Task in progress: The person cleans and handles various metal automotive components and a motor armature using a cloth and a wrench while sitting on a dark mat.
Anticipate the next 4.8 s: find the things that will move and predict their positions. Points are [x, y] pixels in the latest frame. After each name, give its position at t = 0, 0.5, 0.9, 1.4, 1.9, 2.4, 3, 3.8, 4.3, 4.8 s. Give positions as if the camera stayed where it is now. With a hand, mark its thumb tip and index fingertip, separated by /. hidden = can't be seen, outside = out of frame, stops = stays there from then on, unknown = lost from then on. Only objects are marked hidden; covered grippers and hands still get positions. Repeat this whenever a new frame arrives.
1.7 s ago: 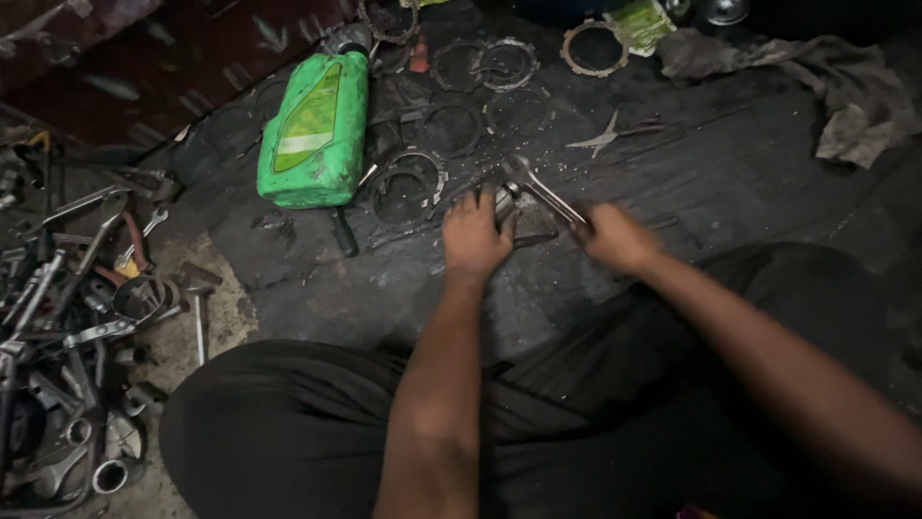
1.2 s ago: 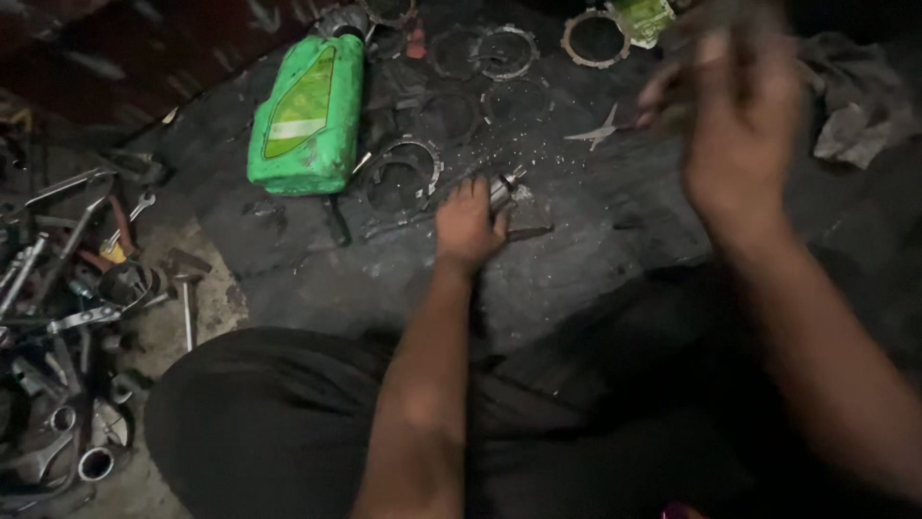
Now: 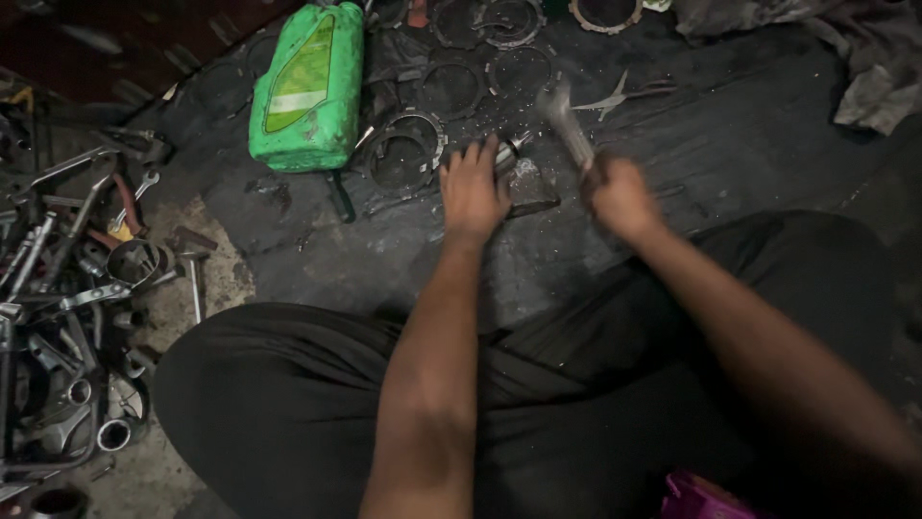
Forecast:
silver open-end wrench: [575, 141] [624, 120] [668, 100] [635, 87] [567, 154] [598, 139] [633, 122] [595, 133] [607, 101] [596, 86]
left hand: [501, 183]/[491, 136] [499, 177]/[488, 130] [501, 187]/[485, 140] [508, 173]/[485, 130] [518, 165]/[485, 122] [493, 164]/[490, 131] [479, 164]/[474, 128] [534, 194]/[512, 144] [510, 168]/[502, 136] [516, 168]/[503, 141]
right hand: [584, 172]/[582, 182] [691, 47]/[690, 36] [667, 136]/[672, 133] [629, 119]/[635, 123] [581, 180]/[594, 187] [716, 60]/[707, 67] [627, 142]/[625, 161] [594, 156]/[590, 173] [614, 134]/[619, 153] [601, 124]/[608, 110]

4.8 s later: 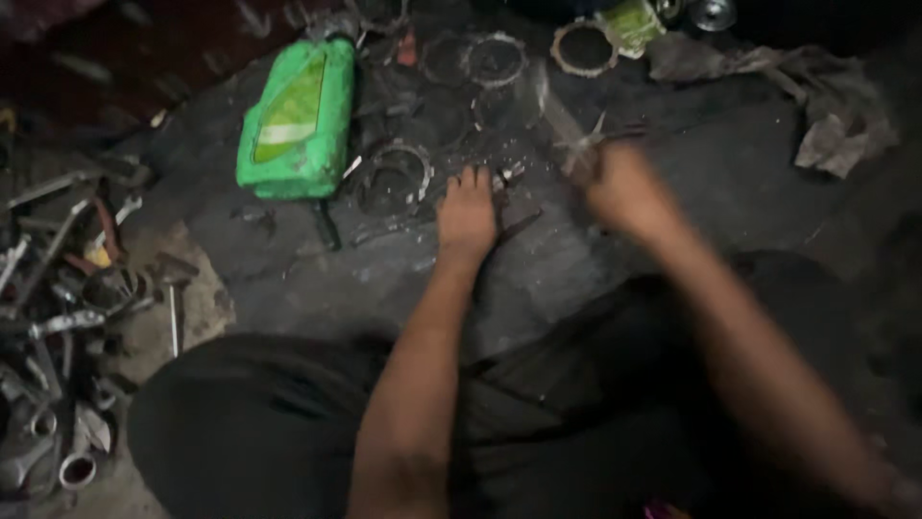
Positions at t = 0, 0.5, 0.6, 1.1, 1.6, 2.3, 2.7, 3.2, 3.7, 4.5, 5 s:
silver open-end wrench: [568, 133] [590, 135] [678, 86] [589, 167] [547, 211] [694, 100] [701, 132] [557, 195] [546, 232] [632, 143] [572, 198]
metal motor armature: [493, 183] [495, 176] [493, 191] [491, 192] [494, 188] [492, 193] [496, 203] [496, 194] [488, 199] [492, 193] [502, 184]
right hand: [573, 168]/[579, 155] [591, 178]/[601, 192] [650, 126]/[641, 152] [589, 197]/[587, 218] [566, 224]/[577, 227] [677, 142]/[668, 160] [678, 154]/[666, 173] [574, 212]/[577, 221] [560, 245]/[570, 252] [625, 174]/[630, 187] [587, 217]/[601, 209]

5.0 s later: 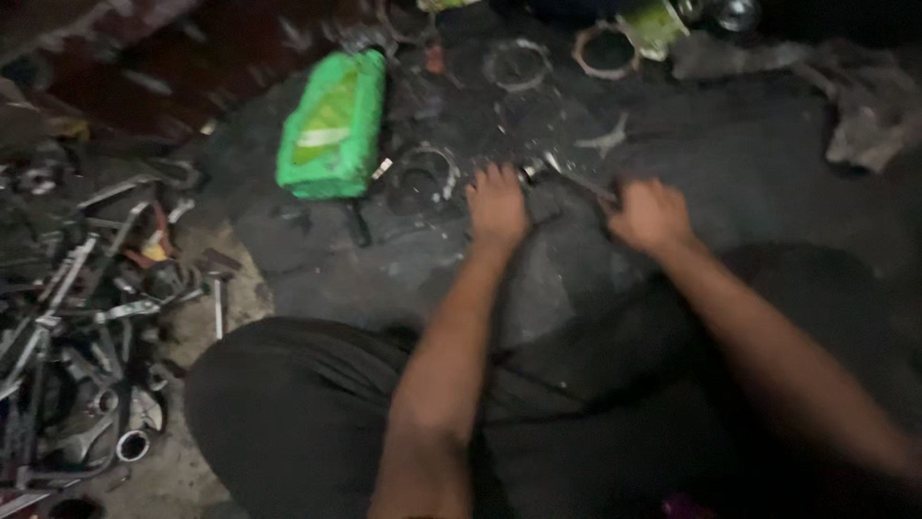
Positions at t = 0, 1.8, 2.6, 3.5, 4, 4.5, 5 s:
silver open-end wrench: [588, 187] [570, 210] [589, 152] [635, 121] [663, 101] [611, 137] [579, 159]
metal motor armature: [520, 177] [511, 189] [509, 177] [506, 182] [502, 189] [507, 184] [509, 180]
right hand: [602, 205]/[617, 198] [593, 257]/[603, 247] [596, 180]/[600, 183] [776, 24]/[767, 4] [644, 130]/[643, 147] [611, 170]/[606, 180] [586, 191]/[599, 196]

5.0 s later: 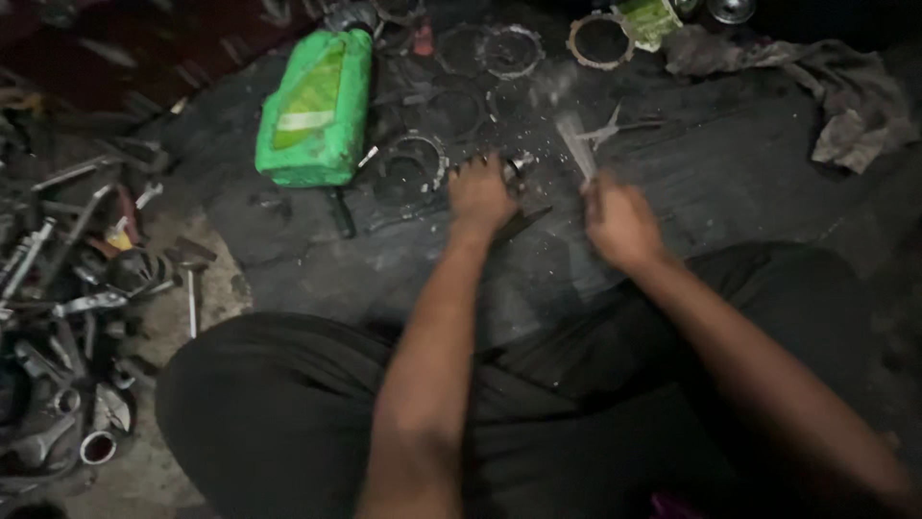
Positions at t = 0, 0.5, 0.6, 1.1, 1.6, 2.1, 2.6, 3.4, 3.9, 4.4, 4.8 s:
silver open-end wrench: [581, 153] [563, 187] [560, 194] [623, 132] [587, 156] [561, 177] [575, 167] [573, 163] [573, 164] [568, 163] [589, 138]
metal motor armature: [507, 172] [508, 174] [497, 166] [503, 175] [505, 176] [505, 183] [500, 179] [508, 200] [510, 187] [510, 168] [511, 182]
left hand: [518, 193]/[495, 161] [506, 187]/[492, 157] [508, 187]/[483, 155] [518, 201]/[491, 162] [514, 198]/[486, 162] [511, 212]/[490, 162] [508, 203]/[481, 158] [513, 177]/[452, 154] [500, 201]/[497, 165] [521, 191]/[489, 173] [511, 204]/[487, 176]
right hand: [587, 186]/[599, 192] [598, 182]/[603, 182] [589, 221]/[596, 217] [613, 156]/[611, 175] [584, 185]/[594, 200] [573, 188]/[584, 198] [580, 188]/[591, 196] [578, 184]/[574, 196] [578, 185]/[576, 192] [576, 186]/[573, 195] [591, 167]/[593, 167]

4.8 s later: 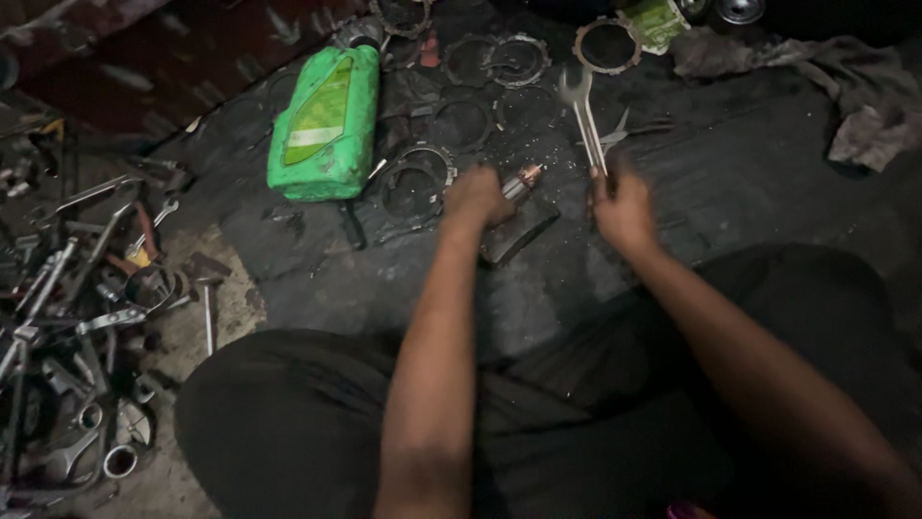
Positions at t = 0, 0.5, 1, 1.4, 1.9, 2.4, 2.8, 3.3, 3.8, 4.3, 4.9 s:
silver open-end wrench: [592, 141] [577, 164] [571, 174] [588, 196] [576, 179] [591, 123] [576, 152] [645, 112] [643, 110] [680, 102] [659, 110]
metal motor armature: [514, 187] [515, 191] [509, 209] [504, 193] [509, 184] [505, 182] [499, 183] [518, 193] [527, 173] [539, 164] [514, 154]
left hand: [515, 210]/[491, 182] [515, 203]/[499, 162] [502, 223]/[491, 194] [505, 209]/[484, 168] [523, 206]/[492, 165] [514, 201]/[483, 169] [518, 198]/[476, 168] [498, 208]/[504, 156] [526, 206]/[503, 184] [508, 187]/[497, 180] [503, 156]/[488, 165]
right hand: [595, 171]/[598, 171] [584, 185]/[595, 198] [594, 204]/[602, 195] [593, 205]/[604, 213] [593, 201]/[606, 204] [605, 166]/[595, 176] [585, 179]/[581, 196] [637, 140]/[632, 160] [632, 142]/[624, 155] [662, 130]/[648, 149] [645, 140]/[639, 157]

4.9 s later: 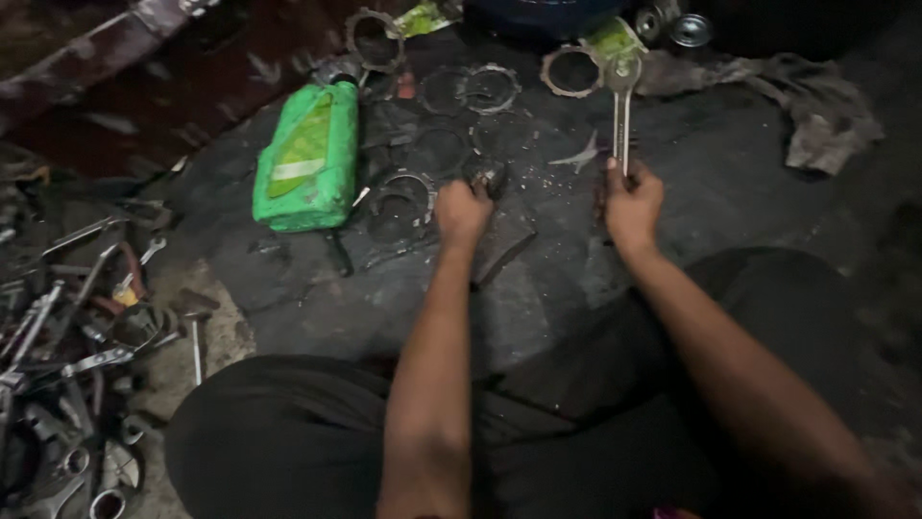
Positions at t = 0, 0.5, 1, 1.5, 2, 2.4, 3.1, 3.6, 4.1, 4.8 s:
silver open-end wrench: [621, 133] [616, 132] [612, 133] [581, 153] [540, 188] [541, 190] [591, 167] [547, 214] [546, 197] [543, 213]
metal motor armature: [491, 180] [497, 237] [505, 236] [510, 214] [497, 205] [497, 205] [496, 206] [493, 208] [493, 213] [494, 200]
left hand: [481, 182]/[467, 192] [479, 244]/[462, 196] [523, 250]/[489, 213] [523, 228]/[500, 196] [516, 218]/[479, 187] [515, 221]/[475, 182] [507, 223]/[483, 185] [507, 228]/[480, 190] [490, 209]/[488, 181] [502, 224]/[479, 187]
right hand: [611, 161]/[607, 177] [604, 160]/[600, 176] [603, 163]/[599, 178] [578, 179]/[574, 186] [551, 210]/[555, 203] [553, 211]/[557, 205] [587, 181]/[576, 185] [569, 224]/[570, 226] [578, 223]/[580, 214] [614, 193]/[605, 191]

